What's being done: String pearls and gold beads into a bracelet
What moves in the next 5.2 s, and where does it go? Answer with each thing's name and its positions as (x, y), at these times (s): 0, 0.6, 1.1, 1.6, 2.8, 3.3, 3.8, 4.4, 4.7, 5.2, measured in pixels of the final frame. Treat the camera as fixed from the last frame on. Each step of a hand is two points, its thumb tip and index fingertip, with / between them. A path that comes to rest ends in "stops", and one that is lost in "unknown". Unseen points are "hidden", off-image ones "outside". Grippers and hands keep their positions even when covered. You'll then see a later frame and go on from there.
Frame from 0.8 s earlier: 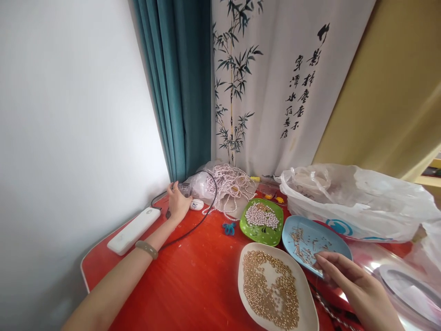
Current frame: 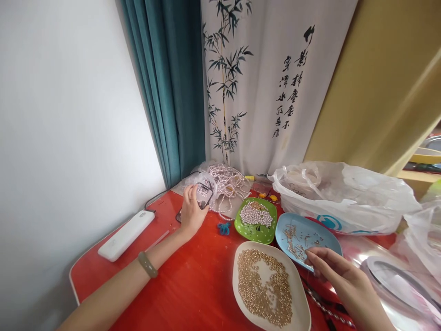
black smartphone: (198, 197) (201, 201) (198, 209) stops
pearl and gold bead strand: (324, 310) (333, 310) (341, 310) (343, 311) (334, 301) (333, 304) (332, 306) (331, 305) (332, 305) (335, 308)
left hand: (206, 204)/(199, 185) (213, 206)/(209, 189) (299, 240)/(301, 239) (298, 245)/(304, 249) (271, 256)/(275, 264) (265, 259)/(268, 269) (270, 238)/(274, 246) (260, 222)/(263, 224) (262, 225)/(263, 227) (285, 234)/(285, 234)
right hand: (308, 254)/(307, 259) (315, 250)/(314, 259) (325, 247)/(322, 254) (328, 245)/(325, 251) (323, 245)/(321, 253) (322, 248)/(320, 255) (322, 249)/(319, 255) (320, 247)/(319, 255) (320, 248)/(320, 256) (323, 250)/(321, 256)

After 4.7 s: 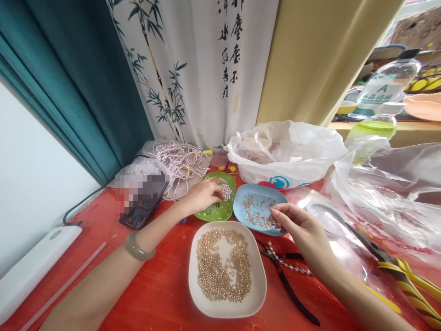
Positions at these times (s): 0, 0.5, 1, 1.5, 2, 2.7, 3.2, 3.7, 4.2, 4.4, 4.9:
left hand: (222, 200)/(223, 201) (242, 205)/(242, 204) (244, 217)/(244, 217) (236, 212)/(238, 212) (215, 194)/(217, 193) (233, 202)/(234, 203) (254, 211)/(259, 213) (259, 205)/(259, 206) (248, 204)/(249, 205) (251, 210)/(253, 211) (256, 208)/(259, 211)
right hand: (273, 211)/(273, 217) (276, 212)/(274, 217) (275, 212)/(273, 218) (274, 212)/(273, 218) (273, 212)/(273, 218) (275, 211)/(274, 217) (277, 211)/(274, 217) (278, 212)/(275, 218) (278, 211)/(275, 217) (278, 211)/(276, 216) (282, 209)/(279, 214)

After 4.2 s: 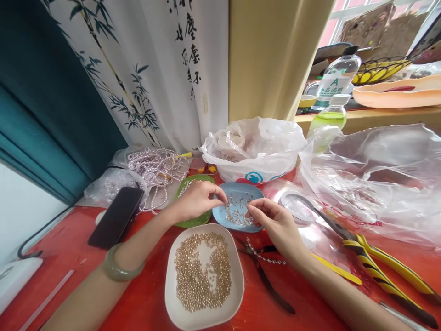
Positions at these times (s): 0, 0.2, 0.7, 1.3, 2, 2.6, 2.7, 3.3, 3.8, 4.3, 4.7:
left hand: (224, 203)/(226, 204) (228, 208)/(230, 209) (234, 206)/(238, 207) (235, 206)/(232, 212) (235, 207)/(232, 209) (232, 205)/(230, 204) (226, 202)/(225, 202) (219, 208)/(222, 211) (225, 209)/(225, 211) (235, 211)/(230, 206) (236, 215)/(233, 212)
right hand: (250, 206)/(249, 212) (250, 206)/(249, 212) (253, 204)/(252, 208) (254, 204)/(252, 209) (243, 218)/(244, 228) (252, 207)/(254, 217) (257, 204)/(258, 214) (255, 205)/(257, 215) (254, 207)/(253, 214) (240, 226)/(242, 236) (238, 228)/(240, 238)

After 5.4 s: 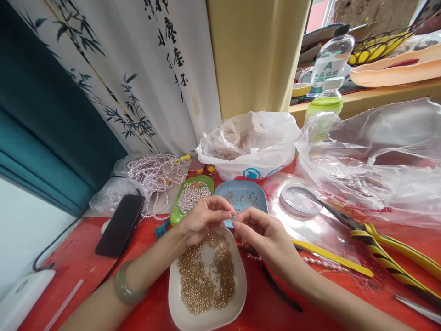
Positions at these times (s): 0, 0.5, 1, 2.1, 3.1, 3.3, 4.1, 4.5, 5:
left hand: (233, 215)/(229, 211) (205, 196)/(205, 196) (194, 204)/(196, 203) (198, 205)/(200, 204) (196, 185)/(200, 186) (197, 184)/(200, 185) (195, 181)/(197, 180) (194, 181)/(198, 178) (196, 182)/(197, 183)
right hand: (235, 223)/(237, 233) (235, 217)/(237, 227) (234, 215)/(238, 223) (232, 218)/(234, 225) (237, 212)/(240, 219) stops

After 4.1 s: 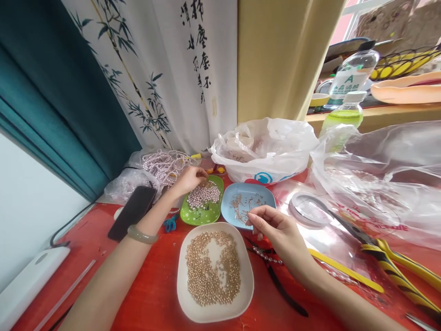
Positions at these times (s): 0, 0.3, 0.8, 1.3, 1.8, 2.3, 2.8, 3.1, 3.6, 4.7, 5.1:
right hand: (251, 214)/(250, 222) (250, 215)/(250, 222) (249, 214)/(250, 223) (249, 215)/(249, 223) (250, 215)/(250, 223) (250, 215)/(250, 223) (250, 216)/(250, 223) (250, 215)/(250, 223) (249, 216)/(250, 224) (246, 222)/(248, 230) (245, 222)/(247, 231)

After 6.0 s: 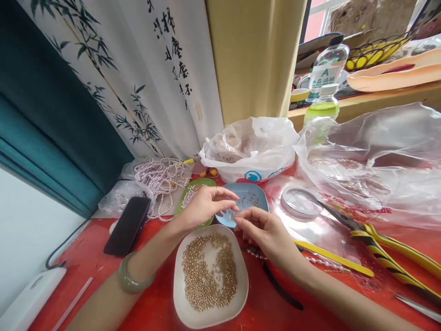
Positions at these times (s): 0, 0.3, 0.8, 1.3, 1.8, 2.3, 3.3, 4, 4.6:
pearl and gold bead strand: (256, 255) (259, 240) (265, 239) (258, 253) (261, 262) (252, 267) (248, 263) (248, 258) (247, 255)
left hand: (236, 204)/(237, 200) (243, 210)/(241, 207) (260, 225)/(256, 216) (253, 218)/(254, 218) (257, 234)/(262, 223) (246, 214)/(256, 218) (243, 212)/(251, 217) (245, 215)/(255, 217) (243, 212)/(255, 211)
right hand: (237, 218)/(238, 227) (246, 207)/(244, 214) (251, 199)/(251, 207) (257, 187)/(251, 190) (259, 187)/(256, 195) (264, 192)/(263, 199) (268, 207)/(259, 214) (265, 212)/(256, 217) (266, 207)/(257, 212)

